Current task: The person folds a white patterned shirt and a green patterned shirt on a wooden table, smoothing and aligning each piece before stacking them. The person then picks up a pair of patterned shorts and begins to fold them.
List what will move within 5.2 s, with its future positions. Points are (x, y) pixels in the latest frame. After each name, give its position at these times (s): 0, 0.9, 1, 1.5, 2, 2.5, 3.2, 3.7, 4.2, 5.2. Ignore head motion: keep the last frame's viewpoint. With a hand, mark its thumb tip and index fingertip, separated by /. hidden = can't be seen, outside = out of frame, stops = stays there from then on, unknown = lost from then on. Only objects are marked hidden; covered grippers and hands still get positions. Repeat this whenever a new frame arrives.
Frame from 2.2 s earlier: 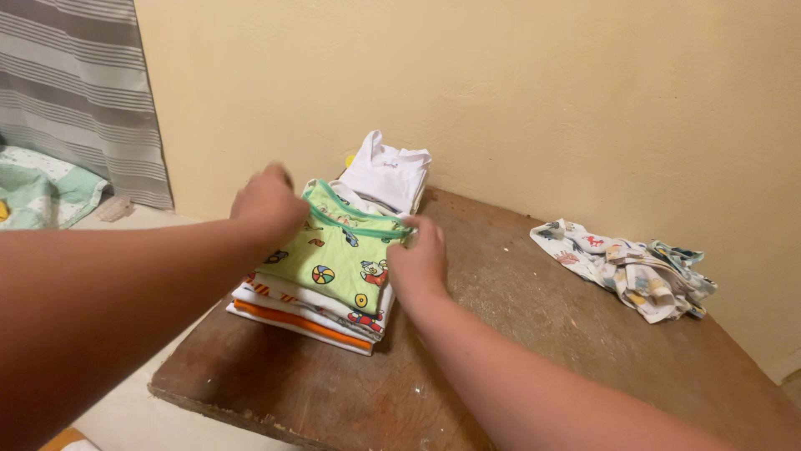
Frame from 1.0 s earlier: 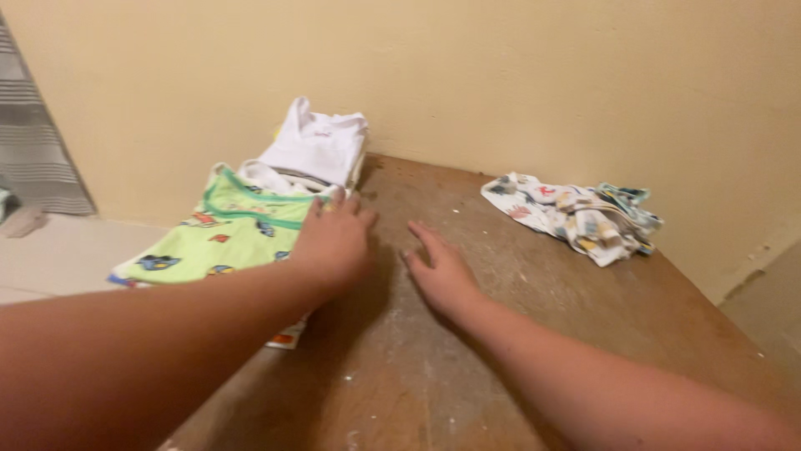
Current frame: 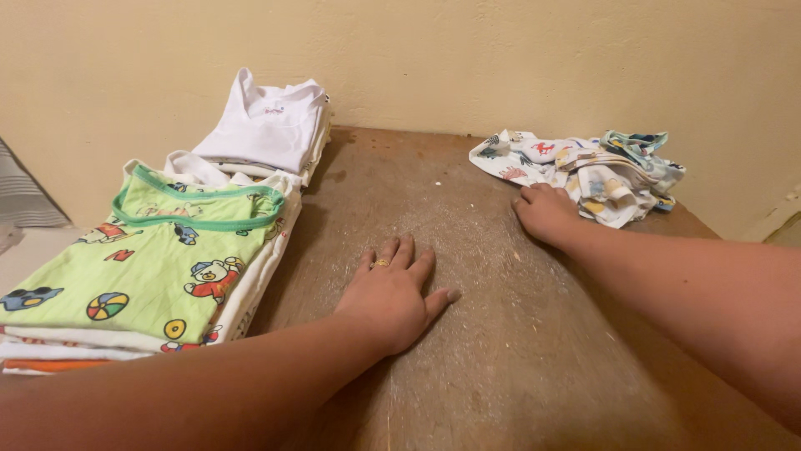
white dinosaur-print shorts: (511, 168) (460, 227) (438, 233) (443, 230) (466, 231) (473, 230) (475, 228) (487, 235) (514, 234) (567, 124)
crumpled bunch of patterned clothes: (609, 177) (626, 242) (622, 263) (581, 222) (593, 173) (606, 172) (615, 179) stops
left hand: (452, 292)/(424, 249) (446, 295)/(433, 229) (438, 293)/(446, 233) (427, 285)/(435, 270) (427, 285)/(435, 268) (428, 288)/(433, 273) (431, 296)/(439, 279) (455, 298)/(458, 280) (522, 279)/(537, 264) outside
right hand: (515, 202)/(521, 199) (492, 295)/(476, 265) (474, 308)/(454, 279) (480, 267)/(469, 237) (528, 207)/(513, 198) (550, 179)/(542, 170) (581, 264)/(582, 246) (572, 261)/(577, 244) (589, 280)/(580, 267) outside

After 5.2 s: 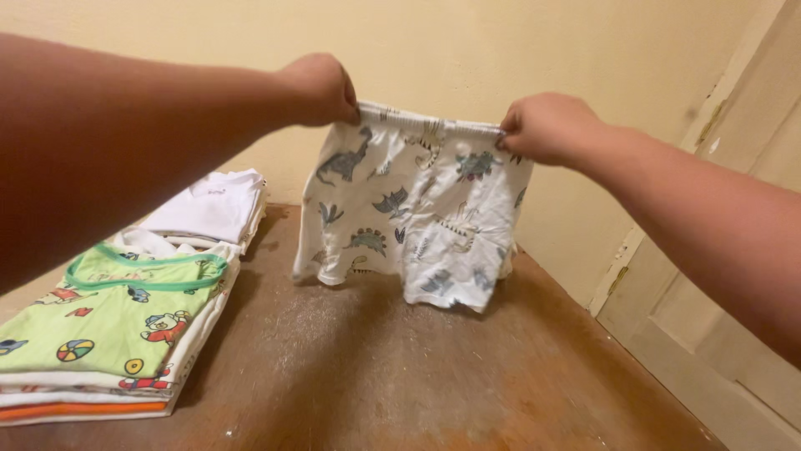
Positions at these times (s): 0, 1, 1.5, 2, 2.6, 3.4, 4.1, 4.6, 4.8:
white dinosaur-print shorts: (411, 207) (422, 238) (432, 190) (379, 313) (380, 309) (379, 319) (385, 325) (387, 320) (389, 319)
left hand: (358, 119)/(351, 112) (381, 131)/(360, 135) (367, 95)/(363, 91) (347, 200)/(346, 180) (357, 335)/(344, 301) (364, 389)/(346, 390) (376, 363)/(367, 362) (405, 366)/(393, 367) (401, 366)/(389, 365)
right hand: (506, 145)/(507, 143) (515, 134)/(537, 157) (558, 101)/(546, 103) (447, 219)/(452, 185) (417, 341)/(424, 307) (414, 407)/(424, 382) (410, 376)/(418, 347) (422, 371)/(409, 350) (425, 370)/(408, 350)

